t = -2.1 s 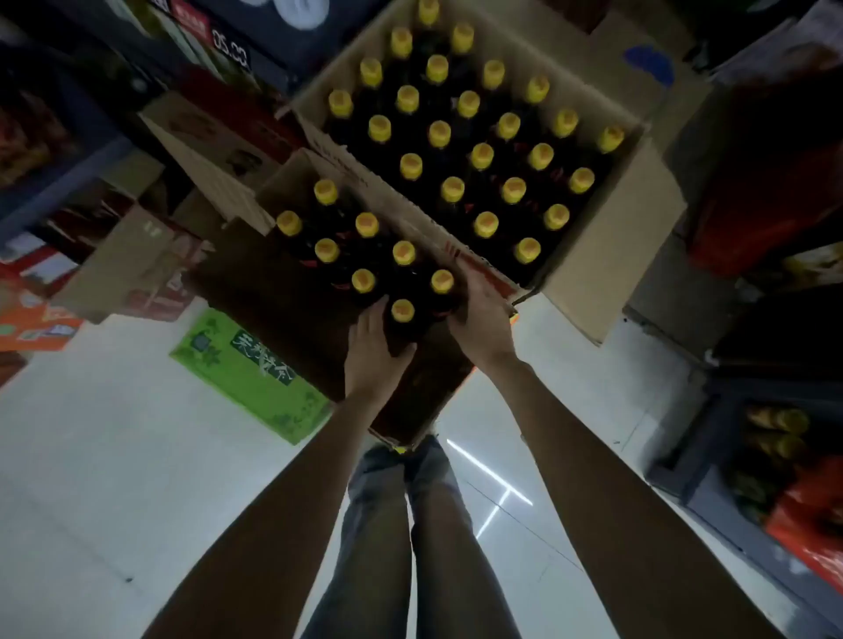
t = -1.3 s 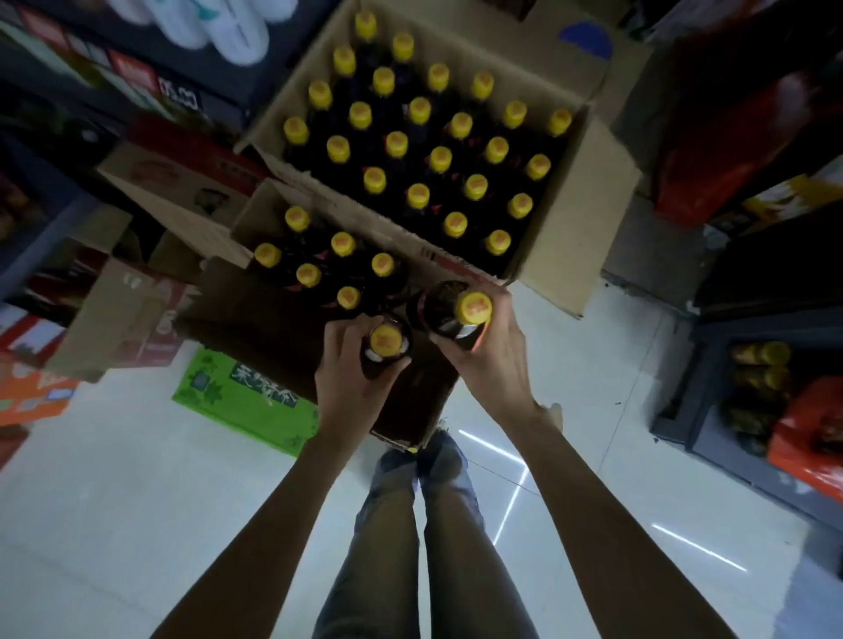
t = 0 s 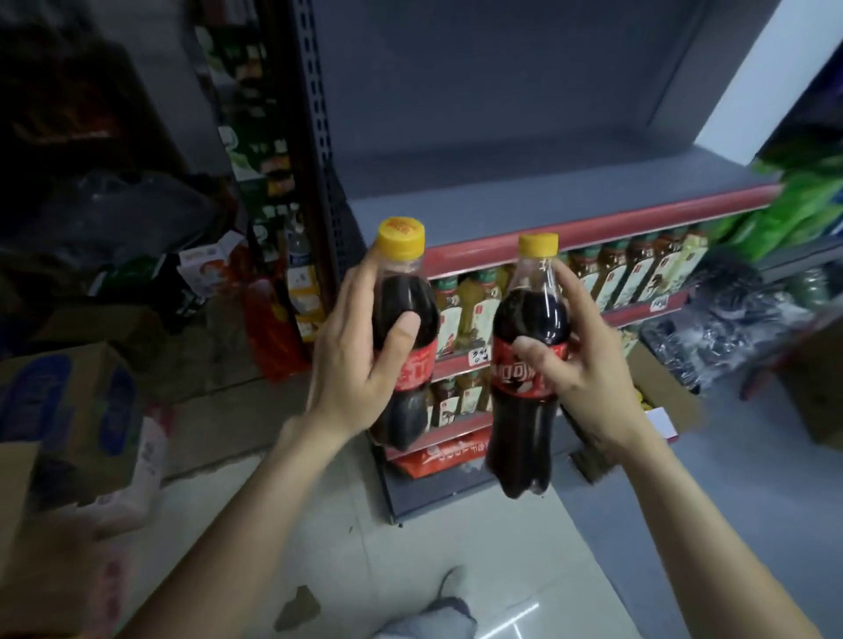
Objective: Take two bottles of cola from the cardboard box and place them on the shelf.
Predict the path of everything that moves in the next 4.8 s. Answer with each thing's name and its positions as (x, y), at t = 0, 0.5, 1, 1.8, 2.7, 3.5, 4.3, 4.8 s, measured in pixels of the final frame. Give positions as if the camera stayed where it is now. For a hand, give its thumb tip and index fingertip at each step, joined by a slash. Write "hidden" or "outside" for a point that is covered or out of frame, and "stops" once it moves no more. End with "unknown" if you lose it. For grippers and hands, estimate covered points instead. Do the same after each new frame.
yellow-capped cola bottle: (402, 340) (622, 118) (654, 59) (610, 66) hidden hidden hidden hidden
yellow-capped cola bottle: (528, 366) (693, 116) (692, 53) (631, 68) hidden hidden hidden hidden
left hand: (405, 299)/(383, 243) (740, 65)/(685, 13) (738, 24)/outside (674, 37)/outside (595, 254)/(591, 236) outside outside outside
right hand: (516, 346)/(544, 259) (754, 69)/outside (749, 30)/outside (677, 56)/outside (612, 227)/(608, 206) (34, 621)/(21, 611) outside outside

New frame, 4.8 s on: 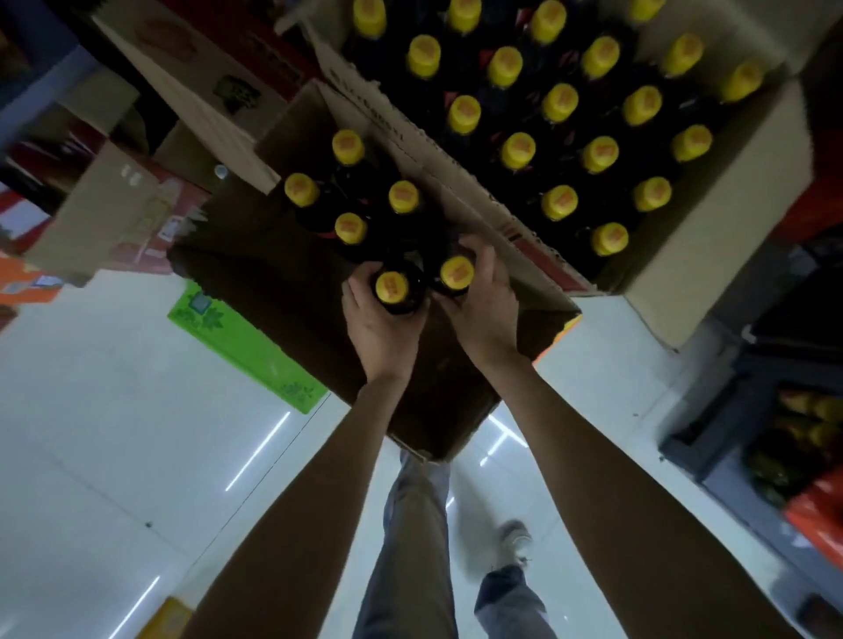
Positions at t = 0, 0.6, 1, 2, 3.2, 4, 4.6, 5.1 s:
yellow-capped cola bottle: (398, 290) outside outside hidden hidden hidden hidden hidden
yellow-capped cola bottle: (449, 274) outside outside hidden hidden hidden hidden hidden
left hand: (427, 297)/(380, 266) outside/(827, 578) outside unknown
right hand: (436, 291)/(463, 239) outside outside unknown

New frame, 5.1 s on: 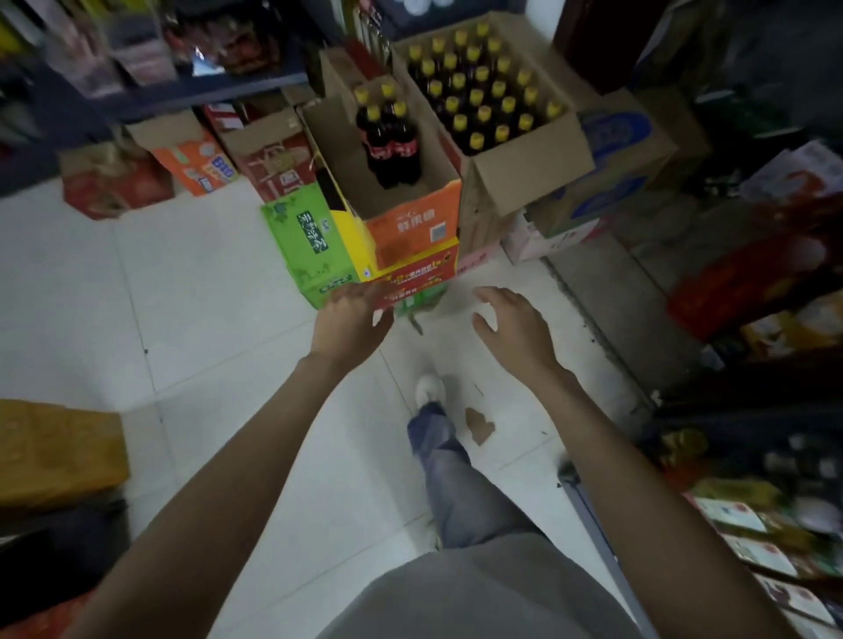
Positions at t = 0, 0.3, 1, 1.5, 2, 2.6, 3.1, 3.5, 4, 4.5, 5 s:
yellow-capped cola bottle: (381, 148) (381, 148) (380, 141) (372, 146) (374, 65) (507, 291) outside hidden hidden hidden hidden
yellow-capped cola bottle: (404, 144) (404, 144) (403, 134) (399, 137) (437, 112) (517, 428) outside hidden hidden hidden hidden
left hand: (383, 309)/(386, 294) (340, 159)/(338, 146) (386, 143)/(372, 123) (374, 153)/(371, 123) (377, 63)/(390, 41) (503, 307)/(552, 263) outside unknown
right hand: (477, 312)/(477, 291) (432, 162)/(435, 157) (385, 137)/(412, 117) (386, 137)/(404, 115) (415, 106)/(451, 73) (500, 391)/(589, 415) outside unknown

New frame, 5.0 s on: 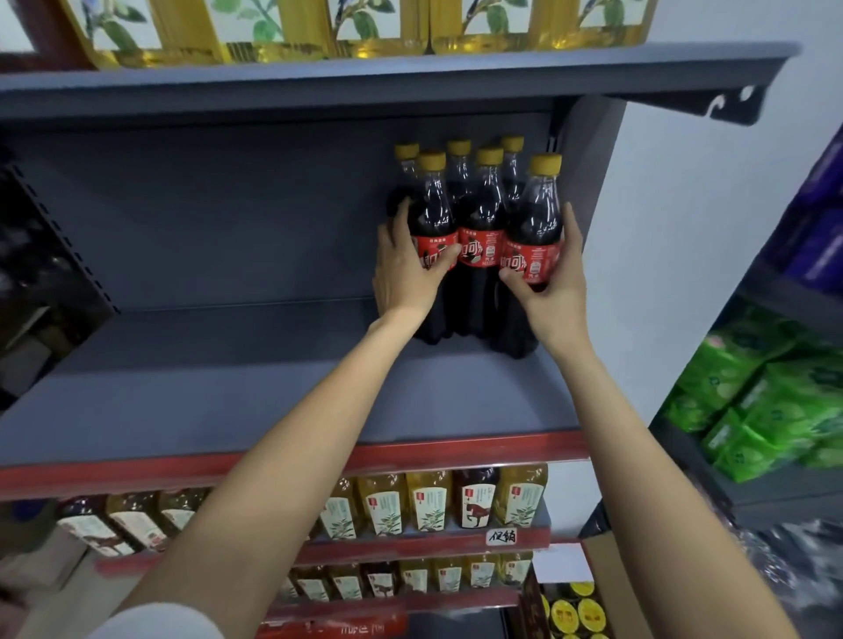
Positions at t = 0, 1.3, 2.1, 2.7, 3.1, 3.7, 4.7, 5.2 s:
left hand: (459, 241)/(406, 197) outside outside outside outside outside outside outside
right hand: (503, 270)/(562, 208) outside outside outside outside outside outside outside

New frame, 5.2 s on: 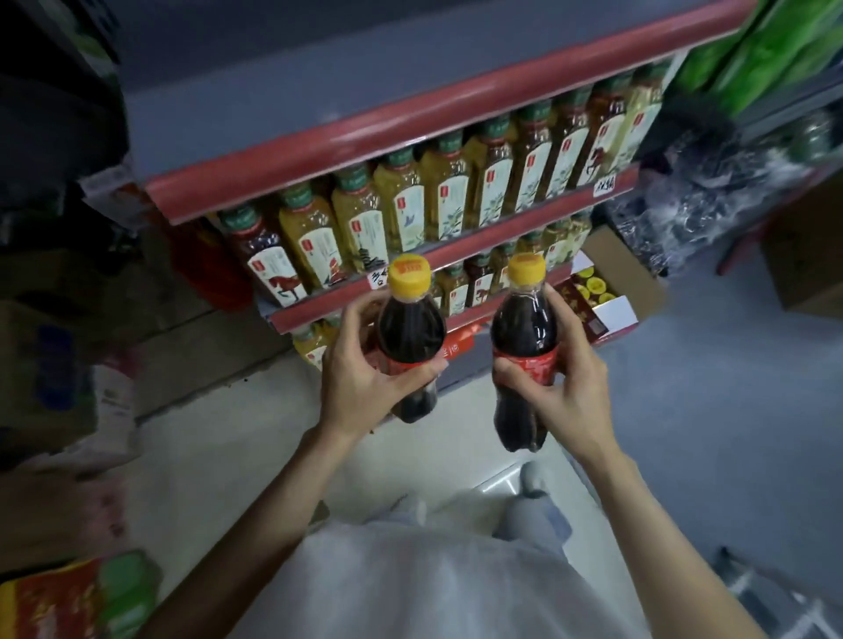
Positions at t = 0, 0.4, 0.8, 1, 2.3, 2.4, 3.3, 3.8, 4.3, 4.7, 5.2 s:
yellow-capped cola bottle: (411, 340) (586, 194) outside outside outside stops
yellow-capped cola bottle: (524, 356) (702, 187) outside outside outside stops
left hand: (443, 357)/(397, 291) (678, 190)/(612, 149) outside outside outside outside outside outside outside outside outside
right hand: (499, 361)/(540, 284) (731, 186)/(767, 83) outside outside outside outside (139, 554)/(117, 537) outside outside outside outside

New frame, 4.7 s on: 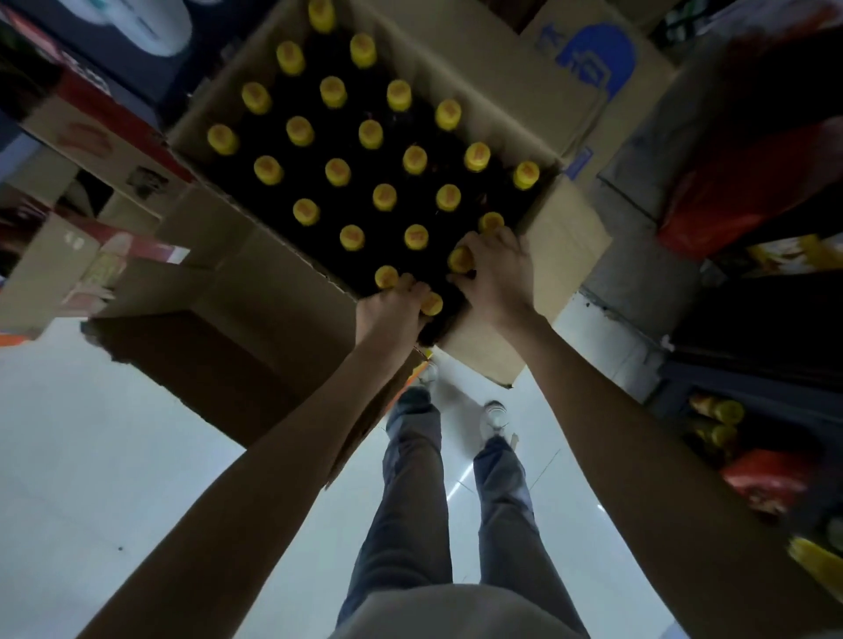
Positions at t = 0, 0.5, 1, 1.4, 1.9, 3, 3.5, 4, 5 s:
yellow-capped cola bottle: (429, 314) (480, 306) outside outside hidden hidden hidden hidden hidden
yellow-capped cola bottle: (458, 270) (622, 285) outside outside outside hidden hidden hidden hidden
left hand: (425, 313)/(421, 288) (513, 323)/(518, 254) outside outside unknown
right hand: (449, 275)/(462, 251) (625, 311)/(655, 274) outside outside unknown

